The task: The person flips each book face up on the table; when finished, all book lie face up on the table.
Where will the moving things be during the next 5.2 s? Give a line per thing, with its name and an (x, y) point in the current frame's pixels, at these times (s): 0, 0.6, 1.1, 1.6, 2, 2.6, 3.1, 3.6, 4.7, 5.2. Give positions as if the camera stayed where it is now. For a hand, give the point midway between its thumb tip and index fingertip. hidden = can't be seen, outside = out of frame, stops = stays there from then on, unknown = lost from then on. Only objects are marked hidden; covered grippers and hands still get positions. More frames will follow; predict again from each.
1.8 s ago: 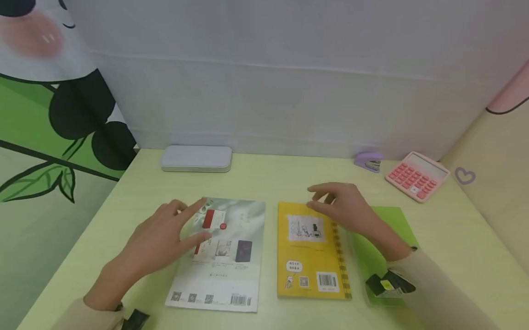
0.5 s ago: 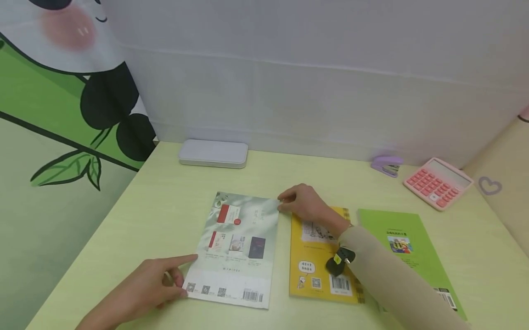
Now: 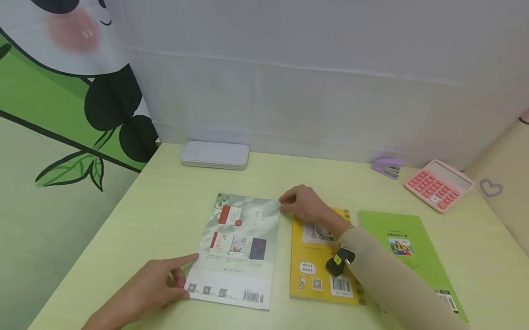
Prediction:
white paperback magazine: (236, 247) (237, 248) (237, 249) (238, 251) (236, 252) (237, 248) (236, 244) (236, 234) (230, 211) (230, 209)
left hand: (189, 272) (189, 272) (187, 274) (190, 276) (192, 283) (201, 286) (202, 284) (200, 278) (177, 234) (171, 226)
right hand: (273, 203) (274, 199) (271, 197) (268, 200) (268, 200) (271, 196) (270, 194) (272, 187) (274, 167) (277, 164)

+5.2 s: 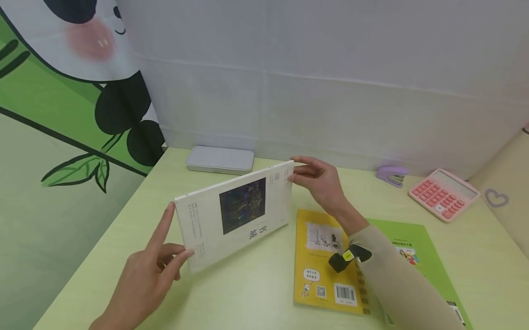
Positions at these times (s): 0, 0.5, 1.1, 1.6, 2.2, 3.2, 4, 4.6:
white paperback magazine: (237, 213) (241, 212) (254, 212) (265, 224) (268, 237) (269, 243) stops
left hand: (177, 229) (179, 226) (186, 224) (200, 230) (208, 241) (209, 249) (204, 227) (207, 228)
right hand: (283, 168) (290, 164) (304, 169) (307, 182) (301, 198) (298, 208) (312, 222) (315, 245)

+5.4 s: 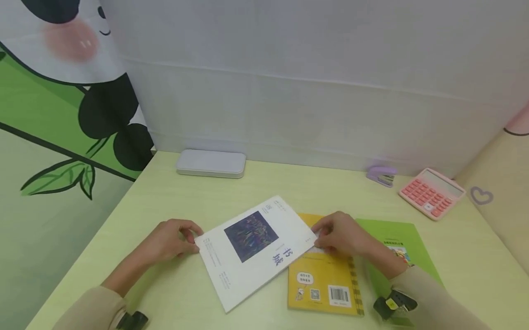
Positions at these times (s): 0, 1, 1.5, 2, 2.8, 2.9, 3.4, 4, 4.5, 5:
white paperback magazine: (255, 247) (240, 246) (237, 245) (237, 241) (239, 227) (239, 227) stops
left hand: (194, 242) (179, 270) (183, 271) (189, 264) (193, 250) (193, 248) stops
right hand: (305, 237) (281, 209) (272, 204) (272, 200) (269, 198) stops

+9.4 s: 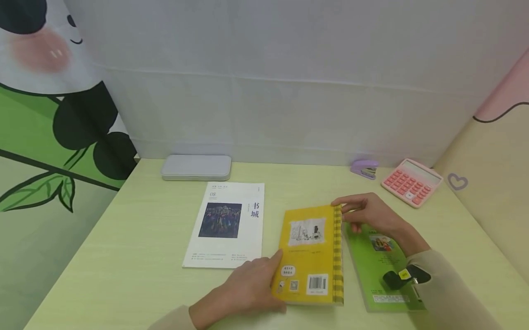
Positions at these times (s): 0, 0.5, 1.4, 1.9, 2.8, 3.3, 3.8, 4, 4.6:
yellow cartoon book: (310, 252) (310, 251) (304, 238) (296, 224) (290, 213) (284, 219) (282, 224) (284, 226) (282, 232)
left hand: (277, 277) (273, 280) (261, 264) (250, 253) (237, 215) (230, 219) (230, 223) (232, 225) (233, 231)
right hand: (329, 210) (330, 210) (327, 202) (329, 193) (326, 187) (320, 196) (316, 203) (317, 205) (314, 211)

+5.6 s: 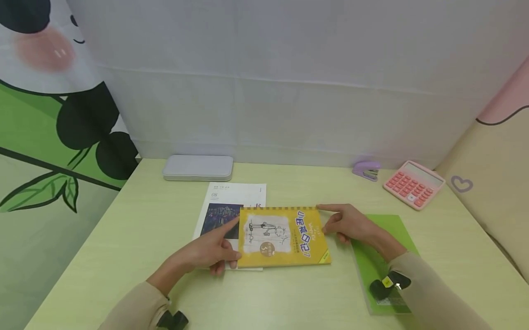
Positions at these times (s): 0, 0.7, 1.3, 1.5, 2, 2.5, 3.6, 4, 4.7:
yellow cartoon book: (282, 236) (282, 237) (281, 237) (281, 237) (283, 236) (285, 235) (290, 231) (296, 229) (299, 227)
left hand: (234, 233) (229, 216) (236, 210) (236, 212) (236, 215) (234, 224) (240, 242) (253, 242) (262, 240)
right hand: (312, 217) (319, 232) (316, 244) (315, 245) (319, 242) (322, 234) (319, 209) (319, 202) (318, 199)

